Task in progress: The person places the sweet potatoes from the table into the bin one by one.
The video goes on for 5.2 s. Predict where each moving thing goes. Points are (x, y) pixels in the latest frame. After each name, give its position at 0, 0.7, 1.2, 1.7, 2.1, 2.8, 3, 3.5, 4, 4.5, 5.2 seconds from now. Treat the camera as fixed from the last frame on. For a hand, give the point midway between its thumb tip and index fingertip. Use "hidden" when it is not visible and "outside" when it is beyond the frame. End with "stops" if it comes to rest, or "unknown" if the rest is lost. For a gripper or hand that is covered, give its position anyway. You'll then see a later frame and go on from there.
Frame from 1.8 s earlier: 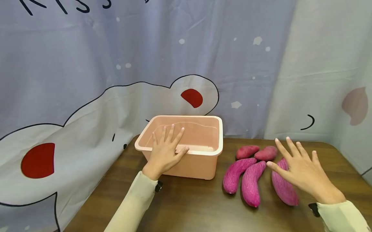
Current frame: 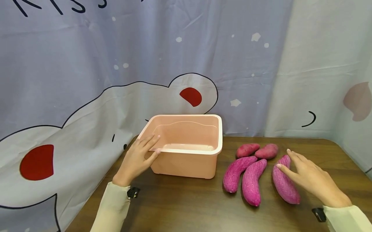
long purple sweet potato: (284, 182) (284, 182) (284, 182) (284, 182) (284, 183) (283, 183) (283, 183) (283, 183) (283, 182) (281, 176) (274, 163)
left hand: (161, 144) (149, 147) (147, 148) stops
right hand: (279, 156) (282, 161) (283, 165) (280, 167) (281, 170) (280, 169) (279, 170) (279, 170) (279, 168) (277, 162) (267, 154)

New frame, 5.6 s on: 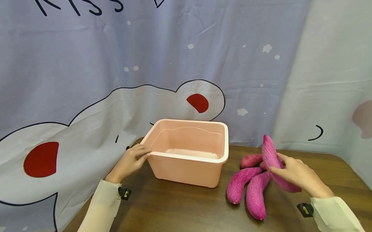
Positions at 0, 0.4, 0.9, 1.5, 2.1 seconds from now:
long purple sweet potato: (276, 166) (268, 159) (257, 148) (240, 134) (215, 127)
right hand: (269, 159) (264, 154) (255, 143) (238, 134) (217, 128)

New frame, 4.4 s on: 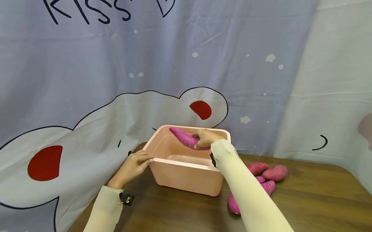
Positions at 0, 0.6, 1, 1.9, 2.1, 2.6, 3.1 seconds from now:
long purple sweet potato: (188, 140) (190, 143) (193, 150) hidden hidden hidden hidden
right hand: (192, 142) (194, 146) (196, 146) (197, 143) (196, 142) (200, 137) (205, 134)

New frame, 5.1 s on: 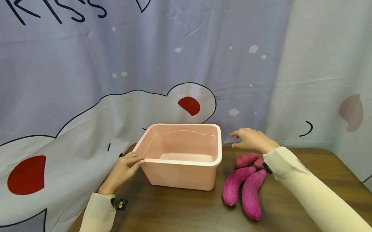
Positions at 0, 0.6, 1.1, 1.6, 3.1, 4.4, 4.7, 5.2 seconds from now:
right hand: (230, 141) (245, 154) (256, 158) (264, 159) (267, 161) stops

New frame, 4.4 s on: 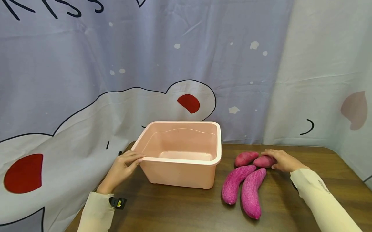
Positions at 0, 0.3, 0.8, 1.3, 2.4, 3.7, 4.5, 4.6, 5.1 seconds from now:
small reddish-pink sweet potato: (264, 161) (265, 161) (266, 160) (266, 159) (261, 153) (249, 145) (245, 140) (245, 139) (242, 136)
right hand: (265, 159) (265, 159) (267, 158) (267, 156) (262, 152) (250, 144) (246, 139) (246, 139) (243, 136)

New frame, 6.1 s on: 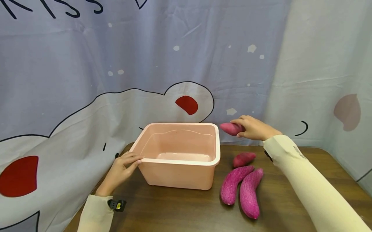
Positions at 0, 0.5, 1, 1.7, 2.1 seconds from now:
small reddish-pink sweet potato: (232, 129) (224, 127) (212, 126) (200, 126) (196, 127)
right hand: (233, 130) (225, 128) (214, 127) (202, 127) (199, 127)

